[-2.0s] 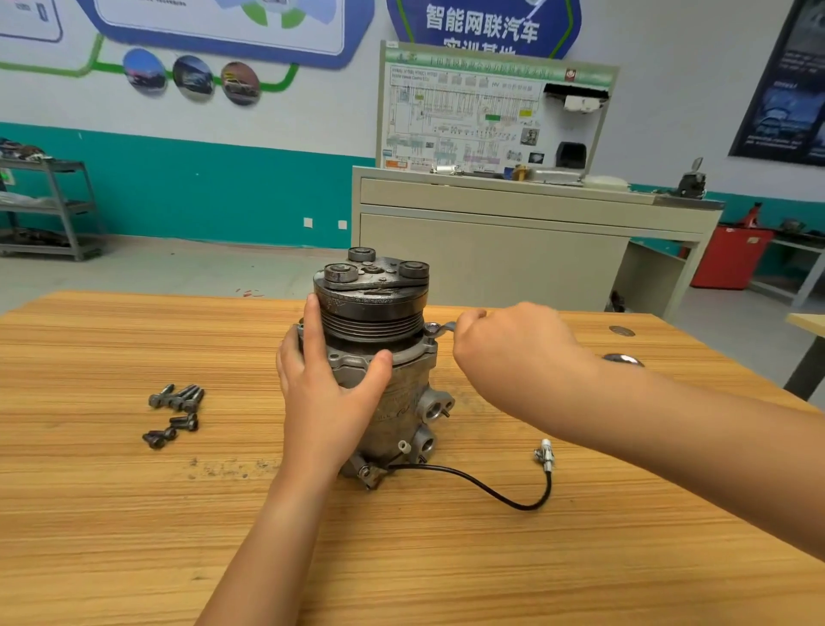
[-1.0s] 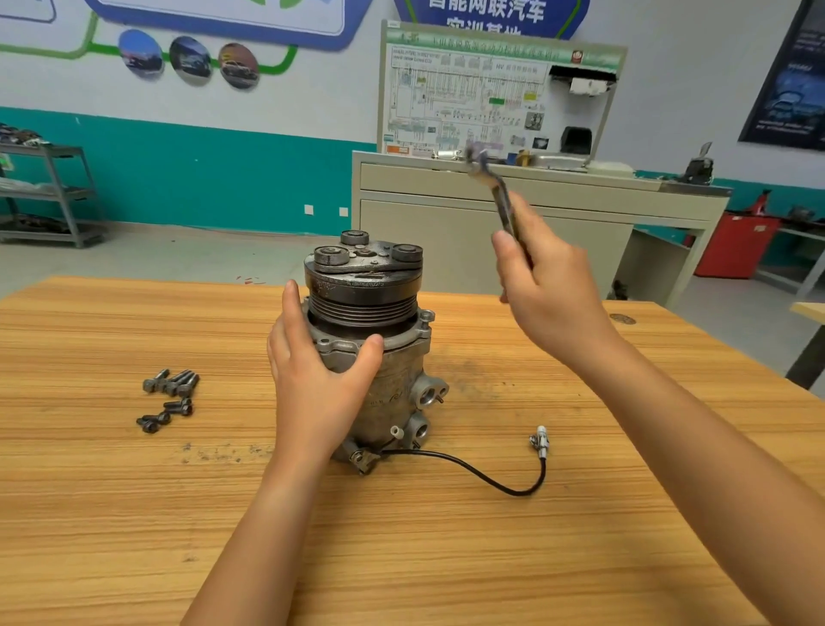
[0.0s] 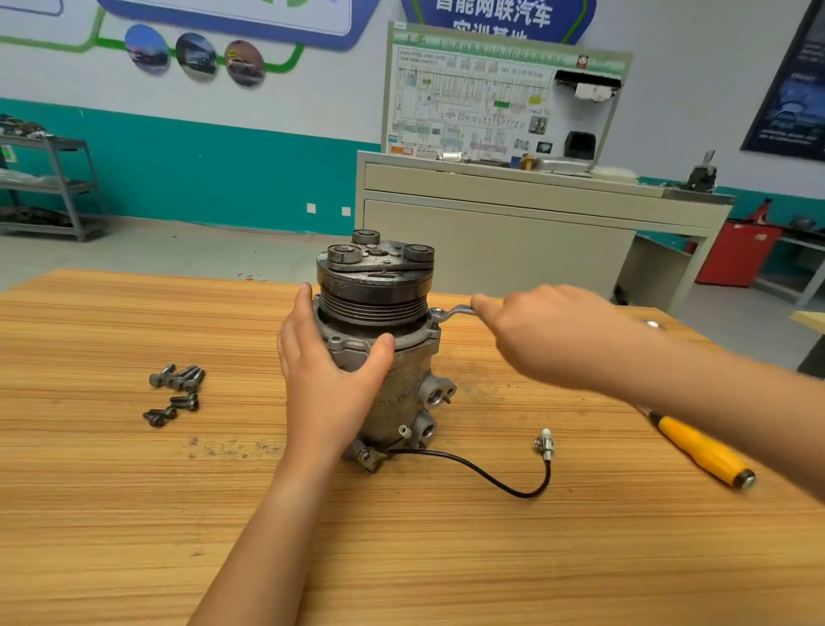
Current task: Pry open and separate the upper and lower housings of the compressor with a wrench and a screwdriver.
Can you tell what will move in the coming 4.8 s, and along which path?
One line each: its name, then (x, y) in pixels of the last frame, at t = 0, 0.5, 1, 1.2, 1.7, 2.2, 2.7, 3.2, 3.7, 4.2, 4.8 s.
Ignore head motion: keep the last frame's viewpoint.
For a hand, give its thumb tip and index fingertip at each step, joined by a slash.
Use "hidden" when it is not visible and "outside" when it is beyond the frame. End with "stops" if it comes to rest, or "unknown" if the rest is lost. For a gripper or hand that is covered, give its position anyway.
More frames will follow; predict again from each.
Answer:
metal compressor with pulley and cable: (383, 352) (381, 351) (381, 351) (381, 351) (381, 353) (379, 350) (373, 354) (382, 358) (386, 358) (391, 367) (396, 367)
silver offset ring wrench: (541, 319) (442, 285) (548, 338) (552, 330) (525, 337) (494, 283) (530, 326) (476, 362) (477, 373) (489, 440) (490, 450)
short steel bolt: (436, 315) (435, 314) (436, 318) (436, 318) (435, 315) (435, 314) (422, 334) (422, 334) (373, 339) (332, 315) (336, 312)
left hand: (386, 334)/(303, 274) (385, 333)/(296, 276) (388, 333)/(303, 266) (386, 334)/(301, 267) (389, 336)/(309, 270) (388, 339)/(305, 269) (363, 339)/(308, 265) (361, 337)/(368, 333) (380, 331)/(377, 337) (333, 314)/(343, 298) (347, 311)/(340, 300)
right hand: (503, 312)/(471, 296) (456, 300)/(435, 290) (520, 331)/(504, 312) (531, 321)/(501, 303) (495, 328)/(461, 282) (498, 299)/(474, 289) (505, 321)/(497, 320) (455, 347)/(451, 331) (452, 351)/(453, 336) (455, 420)/(454, 385) (460, 424)/(455, 389)

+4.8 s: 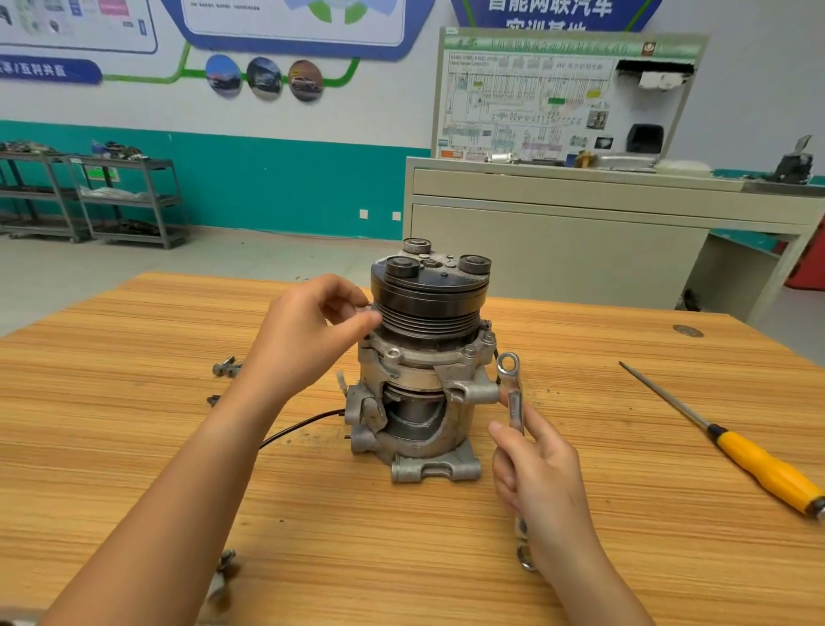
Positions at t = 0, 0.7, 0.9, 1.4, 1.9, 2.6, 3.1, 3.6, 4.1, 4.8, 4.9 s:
silver offset ring wrench: (517, 452) (523, 445) (522, 445) (522, 446) (524, 446) (551, 420) (571, 393) (581, 377) (579, 377) (508, 306) (556, 307)
short steel bolt: (370, 311) (374, 319) (373, 325) (277, 367) (202, 401) stops
left hand: (380, 311)/(372, 300) (383, 316)/(382, 310) (380, 322)/(384, 317) (266, 277)/(269, 271) (217, 406)/(201, 389) (410, 330)/(354, 287) (403, 323)/(355, 281) (397, 339)/(359, 288) (392, 331)/(358, 298) stops
right hand: (487, 424)/(485, 389) (493, 413)/(486, 387) (493, 412)/(486, 387) (494, 414)/(485, 388) (505, 406)/(486, 390) (548, 398)/(512, 394) (531, 371)/(509, 331) (564, 370)/(505, 291) (550, 363)/(502, 295) (526, 317)/(507, 312) (537, 297)/(530, 289)

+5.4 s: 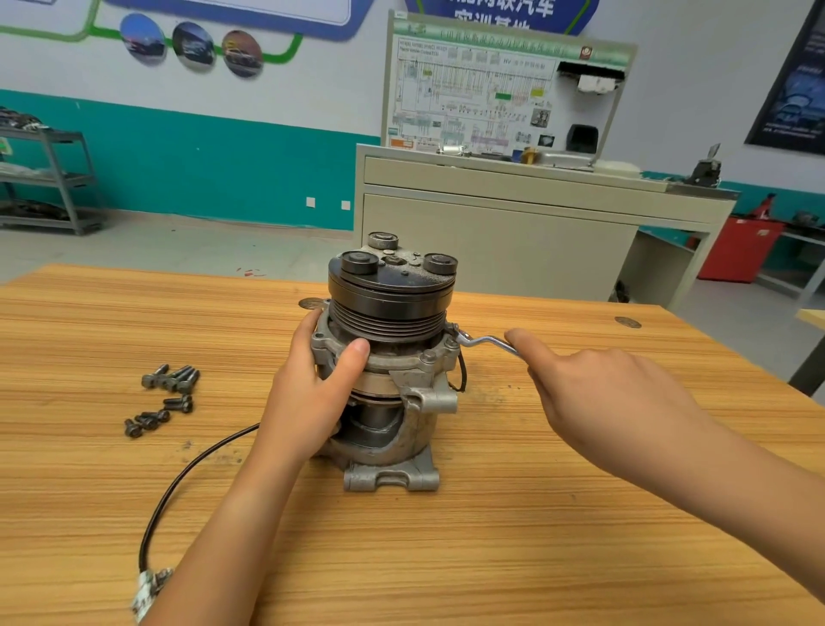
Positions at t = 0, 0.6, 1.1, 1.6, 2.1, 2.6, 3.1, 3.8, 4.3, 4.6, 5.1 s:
silver offset ring wrench: (561, 370) (554, 372) (557, 382) (548, 388) (559, 380) (486, 298) (543, 355) (529, 401) (540, 385) (553, 376) (552, 347)
short steel bolt: (451, 342) (452, 335) (453, 336) (452, 337) (452, 338) (453, 337) (452, 342) (430, 354) (432, 353) (457, 342) (457, 340)
left hand: (361, 337)/(327, 296) (358, 335)/(314, 293) (356, 337)/(316, 294) (360, 337)/(316, 293) (361, 339)/(315, 295) (358, 343)/(318, 292) (360, 333)/(318, 297) (373, 350)/(299, 268) (372, 376)/(356, 286) (420, 397)/(323, 278) (413, 371)/(306, 279)
right hand: (542, 358)/(500, 308) (524, 365)/(479, 294) (533, 371)/(480, 318) (493, 367)/(489, 366) (488, 359)/(481, 330) (496, 303)/(471, 290) (515, 354)/(499, 306) (515, 400)/(458, 321) (494, 374)/(456, 310) (518, 370)/(489, 325) (527, 357)/(480, 308)

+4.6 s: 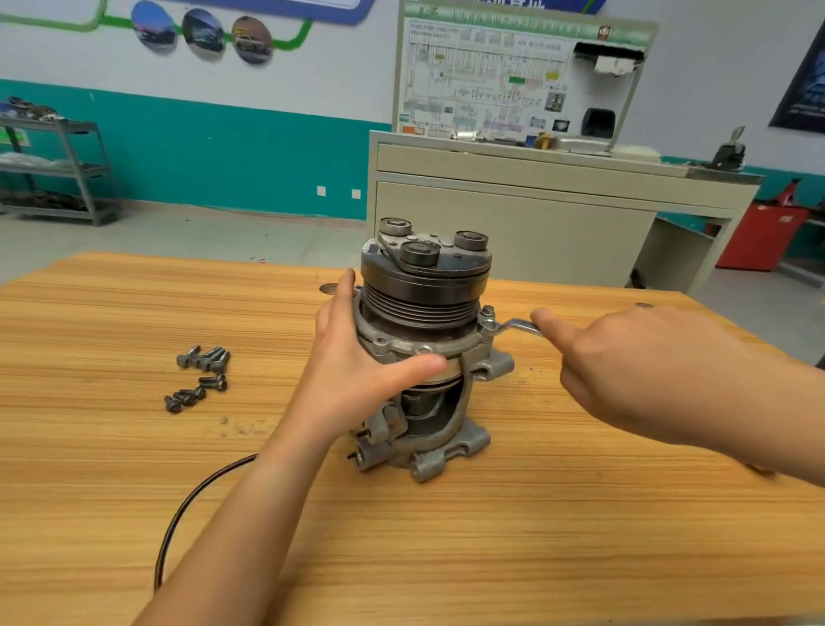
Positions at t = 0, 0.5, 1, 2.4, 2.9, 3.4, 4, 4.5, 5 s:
metal compressor with pulley and cable: (420, 352) (423, 350) (423, 351) (423, 351) (423, 351) (411, 345) stops
silver offset ring wrench: (586, 352) (584, 326) (559, 281) (589, 372) (612, 343) (554, 308) (573, 362) (585, 366) (501, 304)
short steel bolt: (487, 321) (486, 320) (483, 324) (488, 322) (490, 320) (462, 325) stops
left hand: (457, 372)/(356, 259) (447, 347)/(340, 259) (444, 345)/(341, 258) (444, 344)/(343, 260) (445, 341)/(340, 257) (418, 329)/(321, 239) (401, 330)/(317, 241) (406, 333)/(305, 245) (404, 332)/(301, 245)
right hand: (552, 347)/(520, 304) (557, 336)/(512, 287) (542, 283)/(532, 248) (572, 376)/(531, 297) (581, 344)/(514, 289) (575, 325)/(525, 297) (549, 350)/(507, 302) (551, 360)/(496, 292) (515, 319)/(494, 310)

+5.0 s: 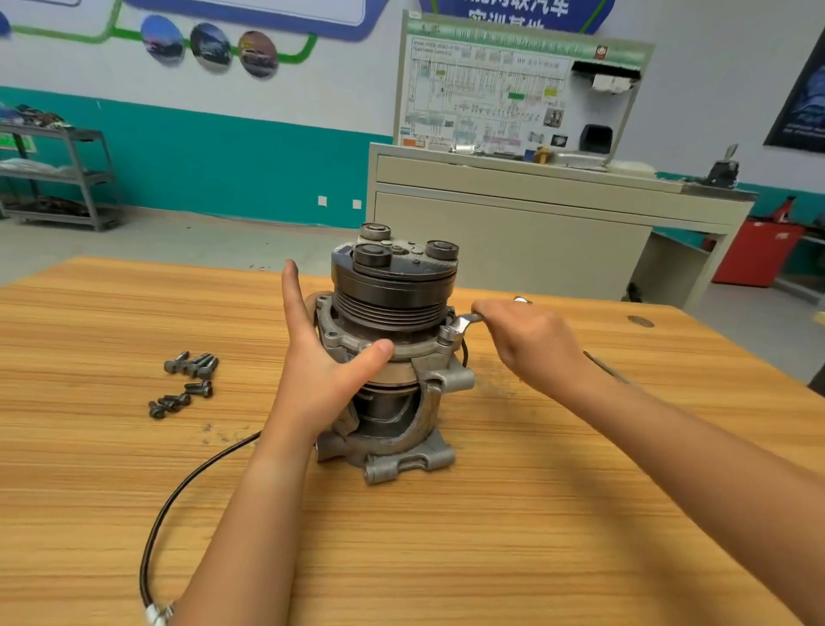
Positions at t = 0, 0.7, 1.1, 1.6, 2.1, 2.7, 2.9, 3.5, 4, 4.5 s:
silver offset ring wrench: (487, 315) (555, 367) (551, 380) (505, 303) (554, 372) (561, 348) (513, 296) (559, 384) (561, 362) (535, 292)
right hand: (501, 330)/(480, 320) (548, 361)/(497, 303) (542, 382)/(490, 305) (504, 304)/(477, 294) (534, 367)/(496, 322) (557, 355)/(487, 295) (532, 312)/(489, 288) (541, 377)/(501, 330) (548, 360)/(491, 299) (529, 288)/(481, 276)

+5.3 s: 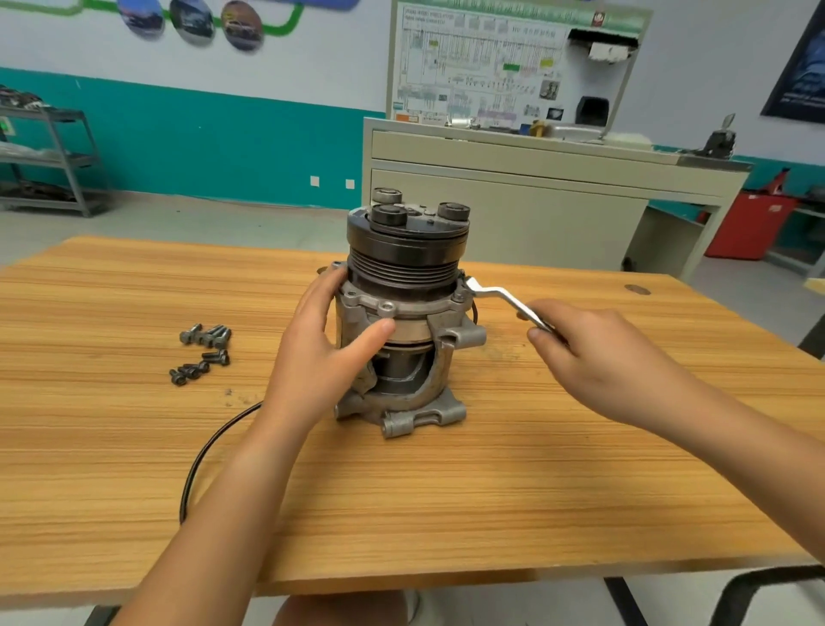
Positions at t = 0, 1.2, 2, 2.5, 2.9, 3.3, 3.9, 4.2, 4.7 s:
silver offset ring wrench: (544, 327) (561, 285) (562, 314) (569, 322) (558, 290) (535, 264) (489, 295) (492, 298) (522, 293)
short steel bolt: (459, 296) (462, 296) (461, 291) (462, 284) (460, 292) (434, 307) (425, 302) (424, 298) (420, 306)
right hand: (521, 321)/(504, 312) (532, 288)/(487, 248) (536, 306)/(524, 297) (546, 316)/(521, 285) (566, 299)/(513, 259) (520, 262)/(506, 262) (464, 268)/(454, 273) (467, 271)/(456, 282) (493, 279)/(478, 292)

